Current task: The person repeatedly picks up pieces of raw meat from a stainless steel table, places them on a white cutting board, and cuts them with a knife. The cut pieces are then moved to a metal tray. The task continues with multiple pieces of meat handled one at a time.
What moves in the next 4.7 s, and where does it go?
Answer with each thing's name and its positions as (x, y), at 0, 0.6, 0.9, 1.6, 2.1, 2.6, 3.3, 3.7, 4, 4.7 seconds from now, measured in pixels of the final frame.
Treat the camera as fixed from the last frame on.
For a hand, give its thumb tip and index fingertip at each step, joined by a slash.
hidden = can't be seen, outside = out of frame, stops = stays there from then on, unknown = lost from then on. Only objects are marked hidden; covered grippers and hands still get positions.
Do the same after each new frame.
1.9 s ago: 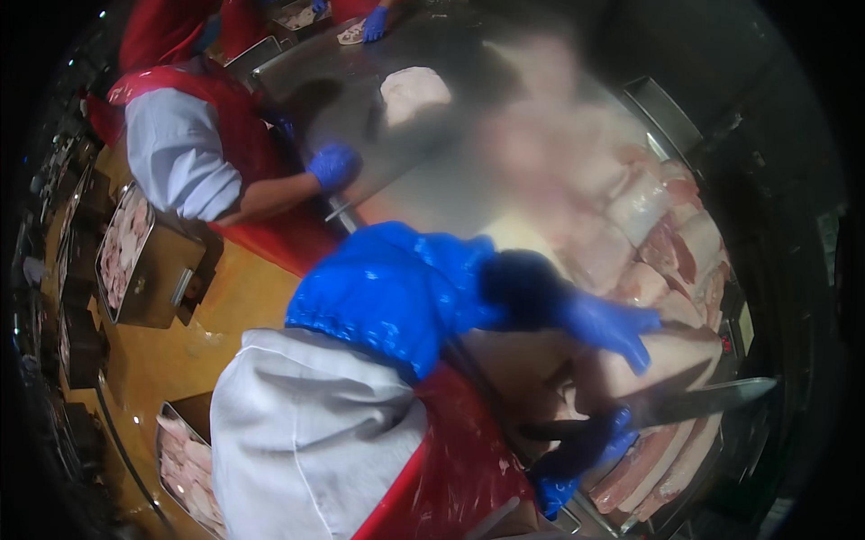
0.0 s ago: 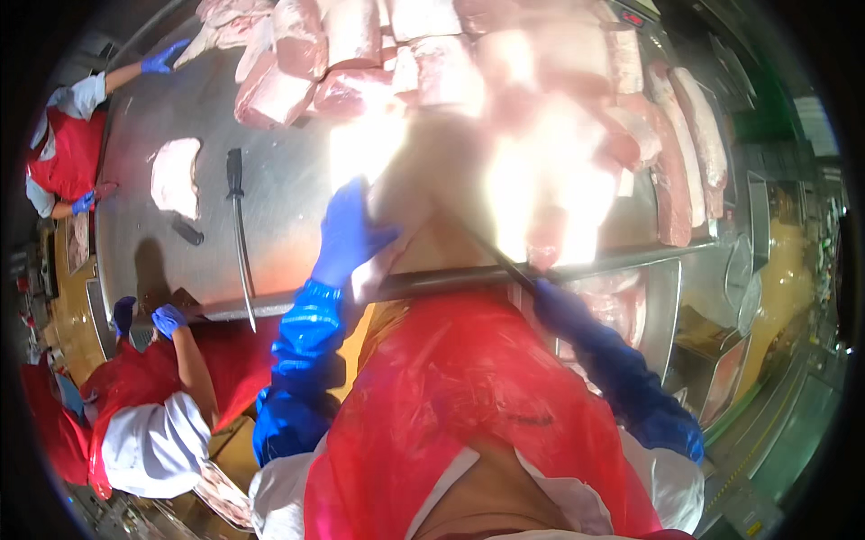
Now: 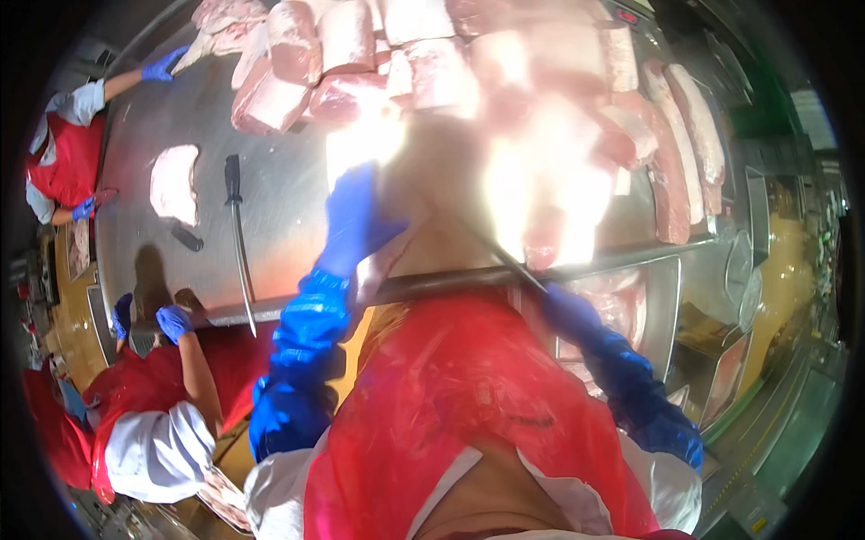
large butcher knife: (497, 252) (654, 272) (641, 247) (500, 190) hidden hidden (566, 111) (657, 27) (682, 199) (689, 188)
thick chunk of raw pork: (459, 216) (563, 38) hidden hidden hidden hidden hidden hidden hidden hidden
thick chunk of raw pork: (381, 256) (420, 218) (407, 218) (379, 220) (391, 211) (349, 200) (443, 124) outside (646, 27) hidden
long raw pork loin: (668, 182) (668, 182) (668, 182) (668, 182) (668, 182) (668, 182) (668, 182) (668, 182) (665, 177) (657, 164)
left hand: (409, 225)/(376, 164) (575, 37)/outside (566, 142)/(571, 105) (407, 231)/(371, 166) (405, 237)/(370, 169) (369, 188)/(347, 147) (451, 109)/(454, 99) outside (599, 34)/(591, 25) (648, 178)/(654, 195)
right hand: (540, 297)/(543, 290) (626, 308)/(623, 311) (612, 285)/(611, 285) (514, 242)/(516, 237) (474, 242)/(471, 229) (492, 287)/(493, 278) (546, 163)/(552, 132) (652, 38)/(640, 30) (672, 209)/(666, 200) (681, 203)/(675, 194)

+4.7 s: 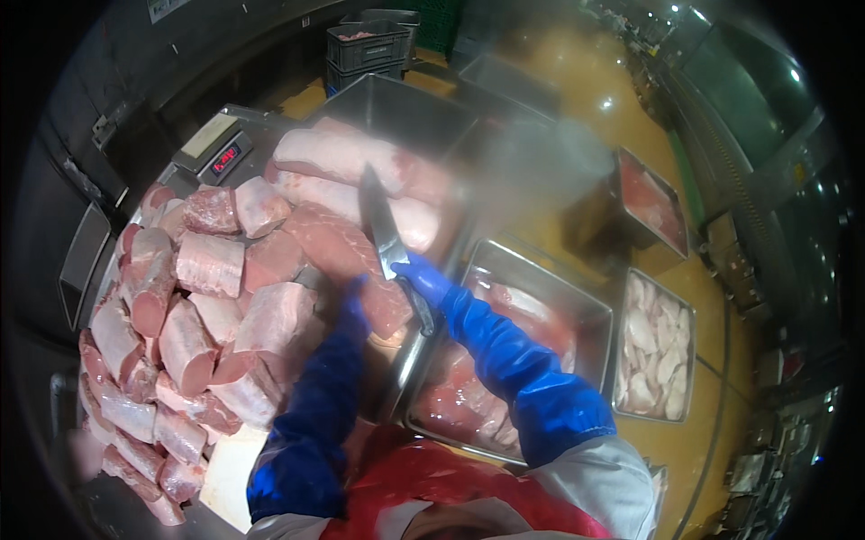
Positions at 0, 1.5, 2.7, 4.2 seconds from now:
large butcher knife: (387, 239) (240, 438) (223, 449) (230, 432)
long raw pork loin: (346, 263) (273, 536) stops
left hand: (361, 275)/(383, 276) outside outside outside
right hand: (393, 265)/(386, 259) (265, 460)/(260, 447) (259, 467)/(261, 456) (255, 448)/(256, 443)

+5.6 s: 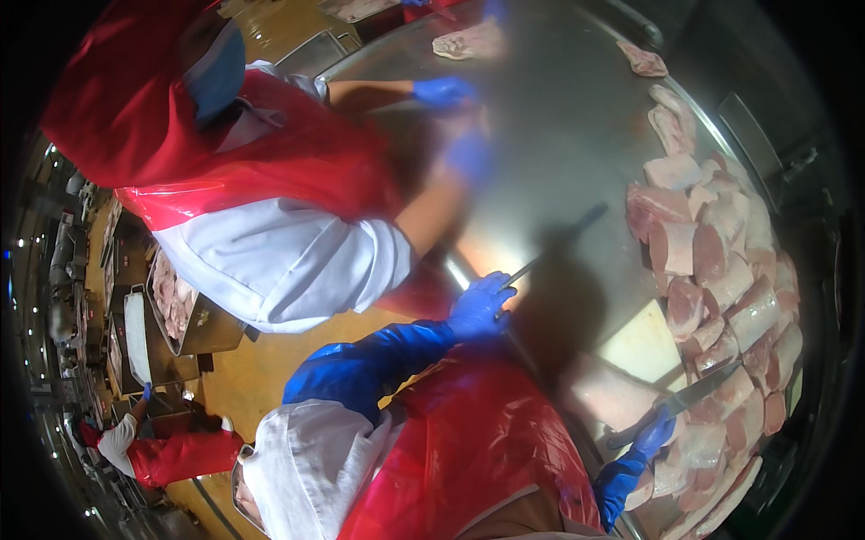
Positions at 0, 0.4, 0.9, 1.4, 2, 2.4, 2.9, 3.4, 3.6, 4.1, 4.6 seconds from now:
large butcher knife: (685, 397) (686, 396) (688, 397) (678, 389) (657, 434) (658, 443) (658, 453) (657, 463) (670, 446) (651, 521) (694, 522)
long raw pork loin: (608, 391) (608, 391) (608, 391) (608, 391) (623, 418) (620, 404) (628, 398) (652, 406) (637, 419) (659, 492) (651, 477)
left hand: (506, 314)/(512, 290) (506, 314)/(512, 291) (510, 311)/(514, 290) (520, 317)/(521, 293) (606, 402)/(626, 377) (597, 413)/(634, 380) (608, 419)/(645, 379) (663, 410)/(666, 383) (643, 431)/(640, 404) (632, 495)/(656, 482) (615, 394)/(646, 359)
right hand: (666, 406)/(661, 407) (665, 406)/(659, 407) (665, 406)/(661, 404) (656, 404)/(654, 400) (641, 456)/(643, 453) (646, 457)/(657, 451) (614, 432)/(618, 425) (631, 477)/(631, 470) (650, 458)/(654, 446) (651, 522)/(652, 515) (679, 511)/(674, 505)

